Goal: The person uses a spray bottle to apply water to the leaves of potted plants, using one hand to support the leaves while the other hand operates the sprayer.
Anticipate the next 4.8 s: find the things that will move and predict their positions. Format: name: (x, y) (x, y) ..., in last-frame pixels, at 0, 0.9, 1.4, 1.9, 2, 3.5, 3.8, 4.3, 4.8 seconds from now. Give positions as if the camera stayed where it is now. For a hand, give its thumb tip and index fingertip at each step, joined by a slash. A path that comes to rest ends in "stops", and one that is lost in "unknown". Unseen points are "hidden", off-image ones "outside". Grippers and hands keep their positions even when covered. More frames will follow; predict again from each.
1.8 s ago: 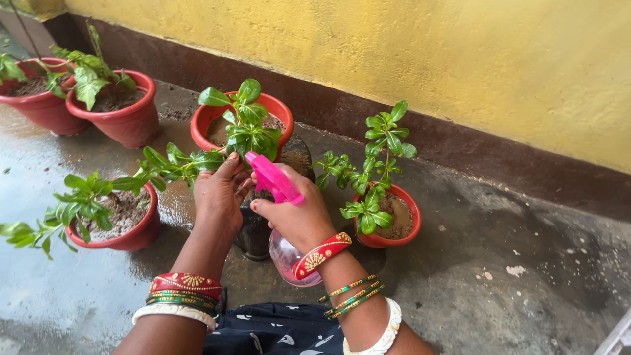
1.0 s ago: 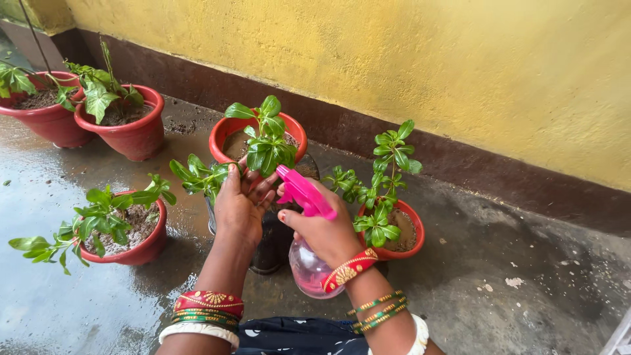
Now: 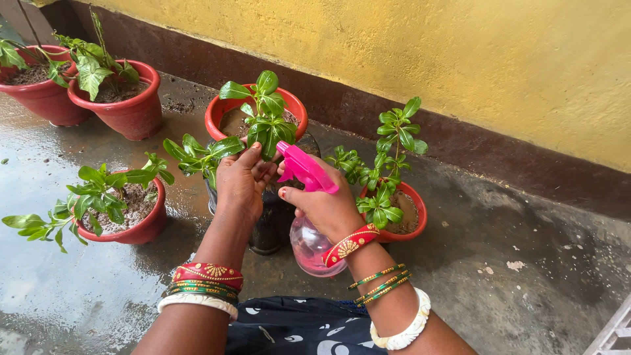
clear spray bottle with pink trigger head: (313, 214) (317, 211) (310, 208) (312, 209) (313, 214) (330, 216) stops
left hand: (255, 146)/(255, 143) (220, 137)/(225, 123) (230, 143)/(239, 125) (256, 155)/(251, 133) (259, 158)/(254, 138) (250, 159)/(261, 169) (277, 165)/(284, 150) (285, 162)/(283, 158) (279, 160)/(284, 149)
right hand: (281, 192)/(282, 161) (285, 185)/(284, 166) (279, 186)/(283, 154) (282, 185)/(284, 161) (280, 190)/(281, 157) (303, 190)/(303, 168) (312, 190)/(310, 174) (313, 193)/(311, 174) (302, 197)/(306, 178)

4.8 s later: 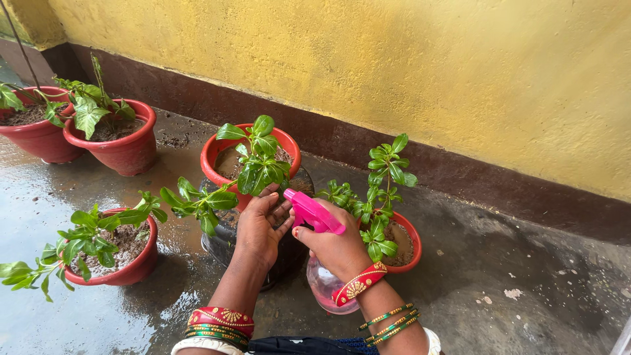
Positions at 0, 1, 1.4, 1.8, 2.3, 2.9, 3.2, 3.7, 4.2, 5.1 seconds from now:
clear spray bottle with pink trigger head: (326, 253) (315, 253) (309, 255) (311, 254) (303, 237) (254, 248) (249, 260) (244, 263) (255, 255) (254, 250)
left hand: (271, 196)/(276, 184) (262, 193)/(266, 184) (261, 191)/(266, 187) (247, 185)/(262, 186) (318, 260)/(287, 201) (267, 253)/(238, 192) (284, 243)/(246, 201) (274, 228)/(245, 209) (284, 222)/(254, 205) (282, 216)/(256, 206)
right hand: (294, 233)/(297, 214) (282, 230)/(284, 211) (276, 235)/(276, 203) (278, 230)/(280, 205) (274, 205)/(295, 172) (247, 236)/(242, 196) (299, 182)/(302, 174) (306, 161)/(295, 160) (315, 168)/(303, 168) (310, 160)/(281, 166)

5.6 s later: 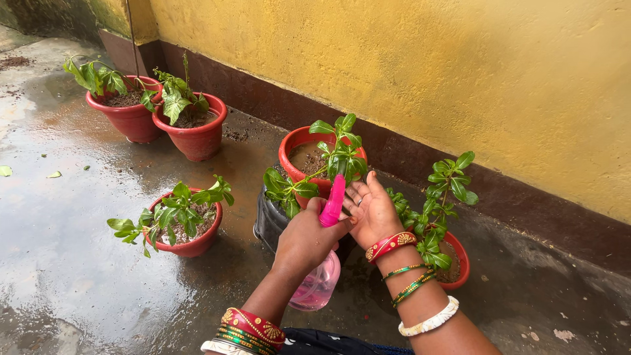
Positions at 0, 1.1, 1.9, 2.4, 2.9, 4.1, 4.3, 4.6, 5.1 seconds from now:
clear spray bottle with pink trigger head: (321, 247) (324, 247) (329, 251) (332, 254) (311, 246) (316, 251) (318, 254) (321, 254) (328, 242)
left hand: (352, 221)/(329, 208) (354, 219)/(336, 206) (360, 223)/(340, 208) (364, 233)/(347, 219) (336, 225)/(322, 205) (339, 229)/(328, 217) (342, 234)/(328, 224) (348, 237)/(336, 218) (353, 199)/(329, 198)
right hand: (374, 170)/(343, 176) (385, 169)/(371, 168) (388, 172)/(368, 172) (385, 172)/(360, 169) (390, 171)/(371, 179) (391, 166)/(354, 171) (397, 164)/(359, 168) (387, 169)/(348, 176) (377, 198)/(370, 192)

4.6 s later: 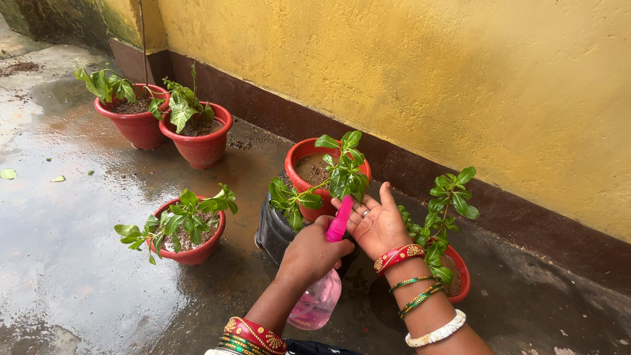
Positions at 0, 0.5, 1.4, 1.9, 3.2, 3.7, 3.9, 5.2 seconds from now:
clear spray bottle with pink trigger head: (322, 265) (330, 254) (364, 228) (369, 245) (378, 273) (374, 271) (378, 268) (368, 270)
left hand: (350, 249)/(338, 230) (356, 212)/(331, 210) (330, 219)/(342, 229) (341, 246)/(364, 253) (313, 193)/(318, 188) (315, 189)/(318, 174) (307, 191)/(314, 180) (273, 181)/(303, 180)
right hand: (388, 183)/(350, 189) (379, 211)/(371, 204) (363, 234)/(366, 209) (352, 243)/(356, 218) (352, 257)/(349, 225) (346, 256)/(344, 229) (348, 252)/(350, 224) (336, 259)/(336, 222)

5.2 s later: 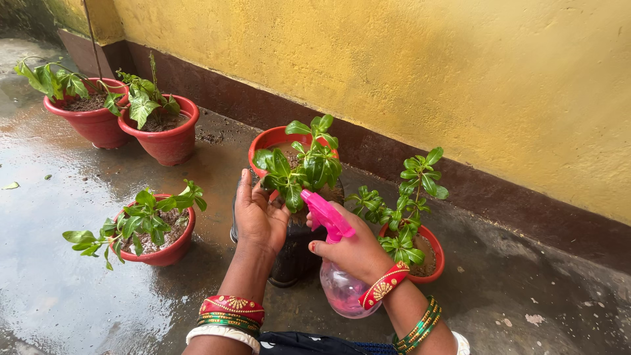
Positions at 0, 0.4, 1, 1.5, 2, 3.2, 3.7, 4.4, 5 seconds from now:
clear spray bottle with pink trigger head: (342, 256) (344, 261) (343, 261) (347, 261) (349, 258) (377, 262) (377, 261) (372, 251) (367, 258)
left hand: (241, 174)/(273, 170) (253, 177)/(276, 166) (267, 183)/(278, 180) (247, 186)/(267, 176) (212, 201)/(232, 196) (289, 192)/(296, 196) (295, 185)/(294, 181) (307, 189)/(279, 161) (313, 184)/(300, 163)
right hand: (309, 248)/(308, 210) (311, 253)/(306, 221) (313, 252)/(308, 224) (315, 253)/(311, 229) (319, 248)/(317, 217) (348, 248)/(347, 222) (349, 246)/(349, 218) (347, 236)/(350, 205) (341, 245)/(340, 221)

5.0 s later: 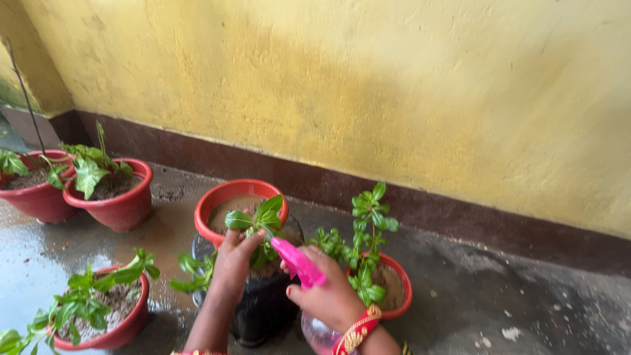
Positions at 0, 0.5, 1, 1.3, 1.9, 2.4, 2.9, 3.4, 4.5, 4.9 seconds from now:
left hand: (261, 229)/(250, 209) (251, 224)/(256, 219) (246, 221)/(256, 228) (236, 223)/(240, 203) (213, 217)/(229, 201) (249, 231)/(221, 195) (245, 235)/(221, 202) (242, 251)/(234, 230) (231, 243)/(239, 232) (267, 249)/(262, 232)
right hand: (289, 290)/(286, 264) (288, 289)/(286, 258) (284, 283)/(287, 249) (279, 288)/(277, 261) (278, 286)/(274, 261) (297, 274)/(296, 252) (295, 286)/(293, 269) (296, 286)/(295, 263) (293, 284)/(290, 261) (297, 285)/(295, 264)

